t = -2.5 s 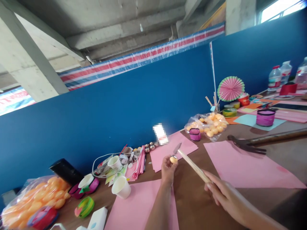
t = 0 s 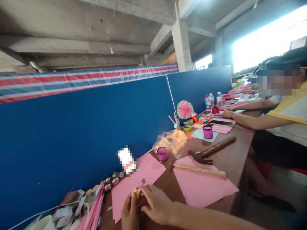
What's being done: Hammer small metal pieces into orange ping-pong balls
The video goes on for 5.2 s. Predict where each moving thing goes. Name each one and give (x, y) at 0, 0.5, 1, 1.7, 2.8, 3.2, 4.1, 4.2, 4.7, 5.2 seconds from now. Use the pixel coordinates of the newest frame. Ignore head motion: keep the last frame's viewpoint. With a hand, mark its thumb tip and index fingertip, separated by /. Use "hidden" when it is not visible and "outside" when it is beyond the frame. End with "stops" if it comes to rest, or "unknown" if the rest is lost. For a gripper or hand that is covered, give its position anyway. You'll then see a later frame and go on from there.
orange ping-pong ball with metal pieces: (136, 193) (138, 196) (139, 197) (143, 185) (142, 184) (142, 183) (143, 184) (142, 184) stops
right hand: (111, 210)/(104, 190) (114, 206)/(109, 189) (114, 204)/(109, 190) (117, 194)/(111, 189) (115, 194)/(111, 186) (115, 195)/(111, 187) (114, 197)/(110, 188) (114, 198)/(110, 189) (115, 200)/(110, 189) (116, 200)/(108, 185)

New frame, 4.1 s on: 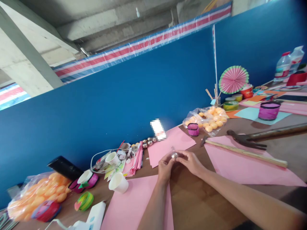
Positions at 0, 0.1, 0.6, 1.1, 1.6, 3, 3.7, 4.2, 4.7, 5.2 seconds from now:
orange ping-pong ball with metal pieces: (174, 156) (174, 156) (175, 158) (172, 157) (161, 151) (162, 151) (164, 152) stops
small metal piece: hidden hidden hidden hidden hidden (165, 145) (165, 149) (165, 149) (165, 150) (166, 151)
left hand: (142, 159)/(141, 152) (142, 159)/(142, 152) (141, 158)/(140, 151) (137, 157)/(136, 149) (133, 155)/(129, 150) (132, 154)/(131, 149) (136, 156)/(134, 149) stops
right hand: (144, 159)/(140, 152) (144, 159)/(140, 152) (145, 161)/(140, 152) (145, 161)/(138, 149) (142, 145)/(139, 146) (140, 151)/(139, 151) (140, 153)/(141, 156) (140, 154)/(142, 157) (140, 155)/(141, 158) (141, 156)/(142, 156)

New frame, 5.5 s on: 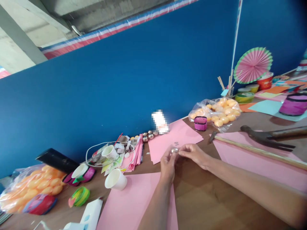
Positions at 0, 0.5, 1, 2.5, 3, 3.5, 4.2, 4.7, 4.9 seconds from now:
small metal piece: hidden hidden hidden hidden (178, 142) (174, 147) stops
left hand: (142, 153)/(140, 145) (143, 153)/(140, 145) (142, 153)/(141, 145) (137, 151)/(136, 146) (136, 151)/(136, 146) (139, 151)/(138, 145) (142, 152)/(140, 144) stops
right hand: (146, 153)/(147, 153) (146, 153)/(146, 153) (144, 152)/(142, 148) (145, 140)/(146, 141) (147, 145)/(148, 148) (145, 152)/(145, 152) (145, 152)/(146, 155) stops

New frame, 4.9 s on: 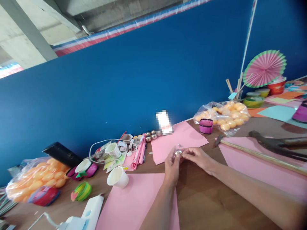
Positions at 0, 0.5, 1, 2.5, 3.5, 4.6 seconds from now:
small hammer with light wooden handle: (262, 157) (262, 157) (262, 157) hidden (235, 180) (234, 175)
orange ping-pong ball with metal pieces: (177, 153) (178, 153) (178, 154) (184, 155) stops
left hand: (146, 155)/(143, 146) (146, 155)/(144, 146) (147, 155)/(145, 147) (150, 157)/(144, 147) (152, 158)/(147, 147) (149, 157)/(144, 147)

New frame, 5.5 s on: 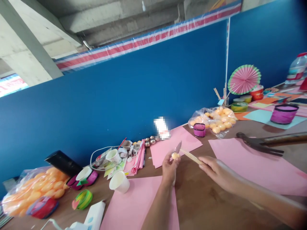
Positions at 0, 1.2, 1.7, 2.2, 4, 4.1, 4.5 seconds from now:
small hammer with light wooden handle: (211, 169) (210, 174) (211, 173) (210, 173) hidden (241, 155) (241, 155)
orange ping-pong ball with metal pieces: (176, 156) (172, 154) (170, 153) (171, 153) (175, 158) (175, 157) (171, 155)
left hand: (145, 158)/(141, 150) (138, 155)/(140, 153) (134, 154)/(139, 152) stops

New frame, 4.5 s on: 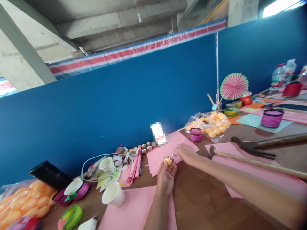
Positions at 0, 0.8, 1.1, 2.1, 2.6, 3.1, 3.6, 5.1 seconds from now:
small metal piece: hidden hidden (175, 150) (169, 155) (168, 157) (168, 158) hidden (170, 157)
left hand: (132, 162)/(134, 160) (133, 162)/(134, 159) (135, 163)/(133, 157) (138, 164)/(134, 157) (140, 164)/(134, 156) (141, 164)/(134, 156) stops
right hand: (144, 154)/(143, 156) (143, 150)/(143, 152) (145, 150)/(145, 153) (142, 160)/(142, 161) (142, 161)/(141, 164) (142, 161)/(141, 164) unknown

